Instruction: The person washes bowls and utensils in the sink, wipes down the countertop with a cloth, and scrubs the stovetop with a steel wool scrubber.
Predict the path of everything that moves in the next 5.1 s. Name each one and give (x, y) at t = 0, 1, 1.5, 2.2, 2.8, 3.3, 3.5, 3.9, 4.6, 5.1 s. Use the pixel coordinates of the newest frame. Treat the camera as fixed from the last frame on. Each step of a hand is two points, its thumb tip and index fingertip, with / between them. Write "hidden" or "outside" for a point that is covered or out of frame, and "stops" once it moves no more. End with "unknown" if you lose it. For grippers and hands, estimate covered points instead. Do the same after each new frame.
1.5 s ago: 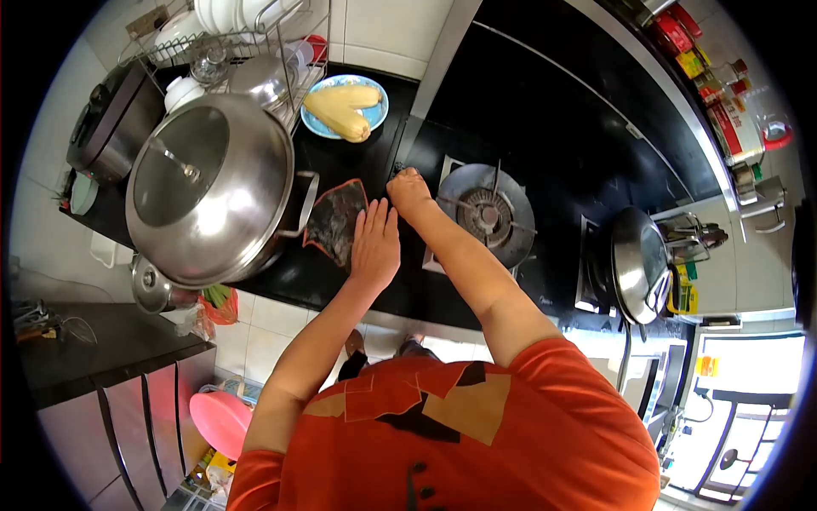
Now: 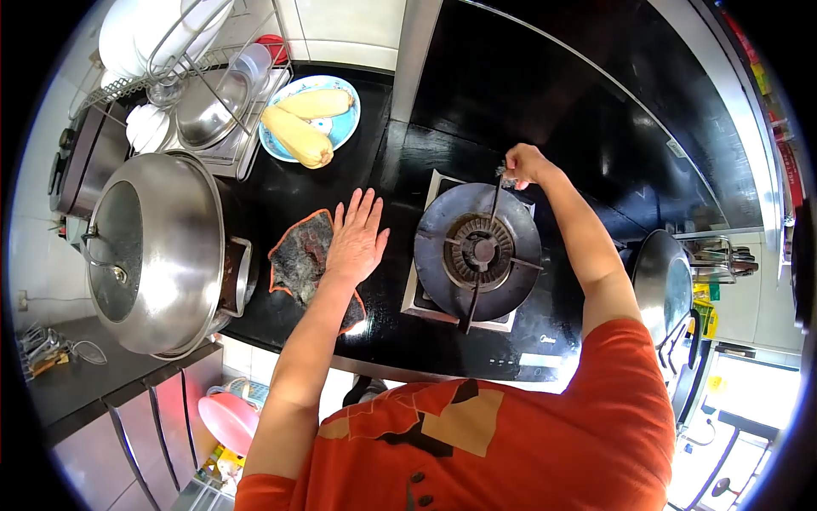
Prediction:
steel wool scrubber: (507, 178) (488, 165) (509, 182) (539, 219) (546, 190) (574, 206) (548, 247) (534, 314) (573, 300) (553, 268)
left hand: (384, 230)/(378, 200) (387, 231)/(382, 199) (384, 231)/(383, 200) (386, 230)/(385, 200) (386, 230)/(386, 200) (384, 228)/(386, 198) (386, 229)/(386, 198) (388, 230)/(386, 200) (435, 375)/(452, 347) (434, 367)/(448, 340)
right hand: (504, 176)/(509, 170) (495, 169)/(505, 165) (513, 186)/(521, 182) (540, 221)/(550, 225) (546, 193)/(555, 197) (573, 209)/(580, 213) (552, 243)/(560, 249) (535, 310)/(543, 317) (571, 303)/(572, 307) (551, 270)/(554, 274)

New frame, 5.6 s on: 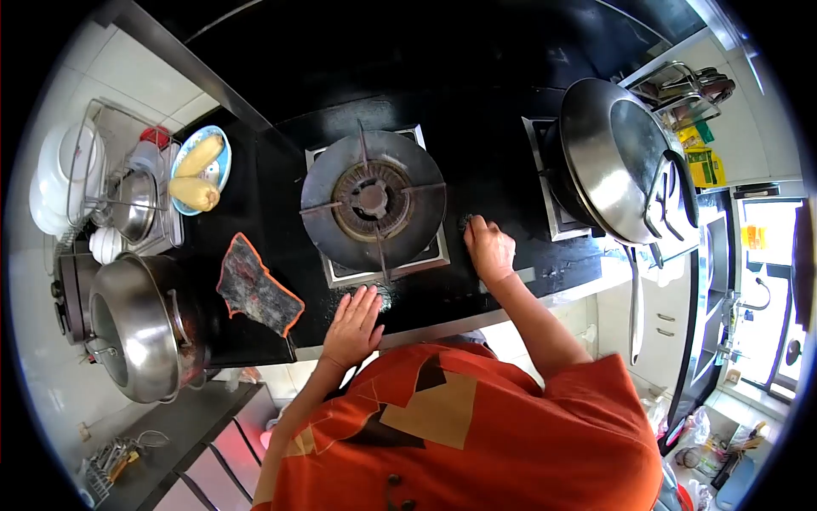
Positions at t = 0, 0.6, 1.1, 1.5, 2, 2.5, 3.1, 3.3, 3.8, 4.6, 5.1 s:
steel wool scrubber: (470, 224) (585, 254) (588, 256) (443, 301) (456, 230) (455, 203) (469, 275) (465, 267) (578, 284) (558, 278) (550, 247)
right hand: (468, 213)/(477, 214) (583, 256)/(585, 256) (580, 259)/(582, 258) (450, 298)/(453, 298) (459, 235)/(469, 229) (457, 216)/(466, 213) (469, 277)/(478, 276) (460, 286)/(462, 285) (572, 289)/(573, 290) (545, 290)/(545, 286) (543, 252)/(540, 251)

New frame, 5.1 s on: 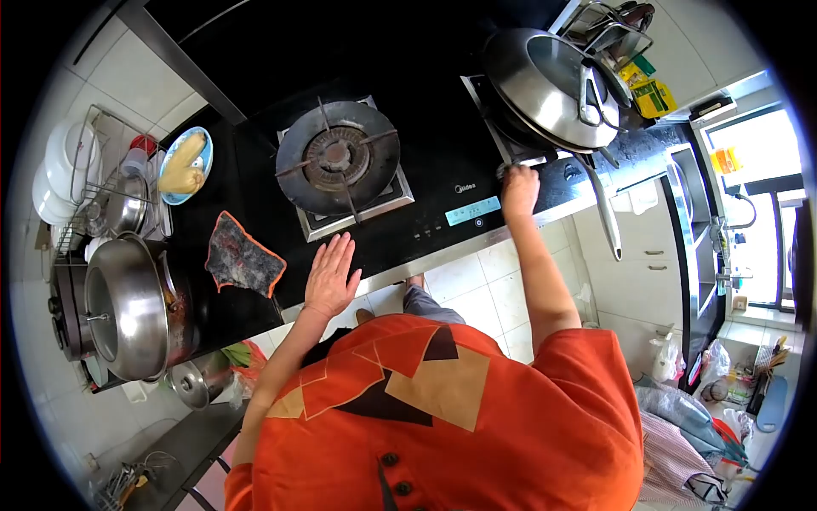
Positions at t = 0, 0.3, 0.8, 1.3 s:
steel wool scrubber: (506, 172) (467, 168) (428, 124) (389, 77)
left hand: (357, 273)/(352, 241) (358, 273)/(351, 241) (339, 266)/(334, 246) (258, 196)/(238, 182)
right hand: (500, 179)/(497, 179) (467, 177)/(466, 179) (433, 127)/(431, 127) (394, 80)/(392, 82)

